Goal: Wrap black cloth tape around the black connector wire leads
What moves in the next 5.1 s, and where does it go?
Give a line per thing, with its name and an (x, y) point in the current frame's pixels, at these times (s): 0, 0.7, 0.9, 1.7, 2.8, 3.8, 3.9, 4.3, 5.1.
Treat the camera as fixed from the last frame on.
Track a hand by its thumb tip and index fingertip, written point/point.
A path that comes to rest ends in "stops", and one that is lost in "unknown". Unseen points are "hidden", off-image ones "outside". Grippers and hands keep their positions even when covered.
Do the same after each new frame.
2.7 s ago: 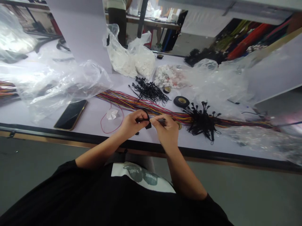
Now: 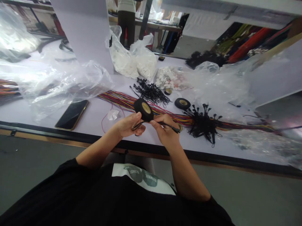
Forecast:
black cloth tape roll: (143, 110) (150, 114) (150, 123) (152, 131) (141, 135) (142, 111) (139, 114) (150, 135) (144, 111)
black connector wire lead: (157, 122) (158, 121) (158, 121) (162, 122) (165, 121) (166, 120) (165, 120) (170, 117) (167, 121)
left hand: (145, 114)/(147, 120) (151, 125)/(144, 120) (151, 123)/(149, 125) (150, 145)/(147, 125) (148, 151)/(144, 119) (145, 115)/(144, 116) (144, 113)/(148, 117) (149, 156)/(152, 129) (147, 121)/(144, 121)

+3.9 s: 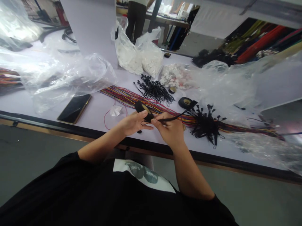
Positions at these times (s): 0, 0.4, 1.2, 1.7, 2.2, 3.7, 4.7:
black cloth tape roll: (143, 111) (153, 133) (149, 108) (144, 116) (146, 129) (153, 130) (143, 111)
black connector wire lead: (170, 119) (174, 116) (171, 120) (171, 119) (172, 121) (158, 110) (131, 105)
left hand: (148, 111)/(152, 115) (151, 154)/(155, 127) (151, 120)/(148, 119) (149, 129)/(153, 122) (142, 148)/(154, 129) (147, 126)/(146, 127) (133, 120)/(131, 122)
right hand: (152, 118)/(155, 122) (157, 115)/(160, 120) (155, 117)/(156, 121) (155, 117)/(158, 123) (156, 117)/(158, 124) (149, 125)/(145, 120) (134, 119)/(130, 112)

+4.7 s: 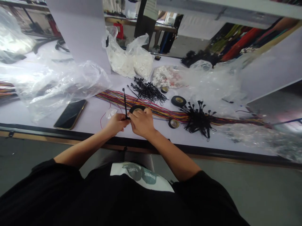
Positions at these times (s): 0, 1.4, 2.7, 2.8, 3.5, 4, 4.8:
black connector wire lead: (126, 107) (200, 116) hidden hidden hidden hidden hidden
black connector wire lead: hidden hidden (165, 92) (156, 95) (173, 90) (167, 93) (164, 92)
left hand: (128, 120)/(126, 123) (144, 90)/(143, 85) (146, 92)/(143, 96) (147, 93)/(143, 98) (150, 91)/(144, 96) (153, 90)/(154, 89) (146, 82)/(149, 86)
right hand: (129, 120)/(125, 114) (191, 117)/(198, 116) (156, 92)/(154, 91) (150, 94)/(151, 95) (159, 85)/(161, 88) (156, 88)/(160, 89) (158, 89)/(159, 96)

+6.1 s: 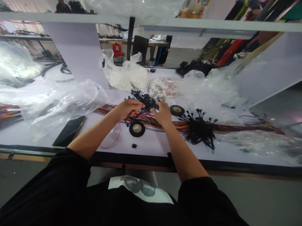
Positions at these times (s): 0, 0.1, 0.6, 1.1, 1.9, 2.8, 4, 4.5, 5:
black cloth tape roll: (137, 129) (137, 129) (137, 129) (137, 129) (140, 130) (144, 131) (129, 121) (139, 121) (129, 121)
black connector wire lead: (150, 108) (147, 104) (163, 108) (145, 114) (133, 124) (138, 125) (142, 129) (140, 129) (137, 130)
left hand: (143, 106)/(144, 107) (145, 105)/(145, 107) (138, 110)/(133, 113) (146, 112)/(145, 118) (134, 128)/(134, 126) (135, 124)/(135, 125) (145, 131)/(139, 128) (139, 128)/(136, 130) (135, 123)/(138, 125)

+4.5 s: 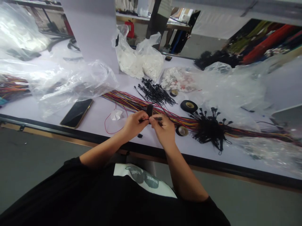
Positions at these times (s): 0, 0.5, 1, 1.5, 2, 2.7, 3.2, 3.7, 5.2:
black cloth tape roll: (150, 112) (140, 111) (146, 111) (140, 112) (144, 134) (146, 110) (145, 133) (145, 115) (147, 110)
black connector wire lead: (150, 120) (148, 121) (150, 120) (149, 122) (156, 119) (153, 121) (160, 120) (157, 121) (162, 121)
left hand: (148, 120)/(146, 121) (147, 113)/(149, 116) (149, 120)/(146, 118) (146, 112)/(148, 115) (144, 153)/(150, 126) (150, 121)/(143, 117) (149, 151)/(151, 124) (149, 123)/(148, 122) (152, 123)/(145, 118)
right hand: (150, 117)/(149, 118) (151, 116)/(153, 120) (151, 118)/(151, 120) (151, 118)/(151, 121) (152, 118)/(155, 122) (151, 118)/(152, 121) (158, 113)/(162, 120) (154, 118)/(156, 123) (153, 119)/(153, 121)

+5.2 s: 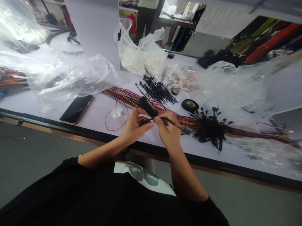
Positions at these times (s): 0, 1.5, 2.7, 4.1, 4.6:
black cloth tape roll: (148, 107) (148, 114) (149, 112) (150, 115) (147, 117)
black connector wire lead: (163, 119) (168, 122) (170, 123) (169, 121) (168, 121)
left hand: (153, 121)/(146, 116) (144, 110)/(152, 115) (151, 121)/(147, 118) (148, 123)/(148, 123) (145, 123)/(144, 125)
right hand: (154, 117)/(154, 119) (154, 118)/(157, 123) (154, 120)/(156, 122) (154, 116)/(158, 125) (148, 120)/(151, 121)

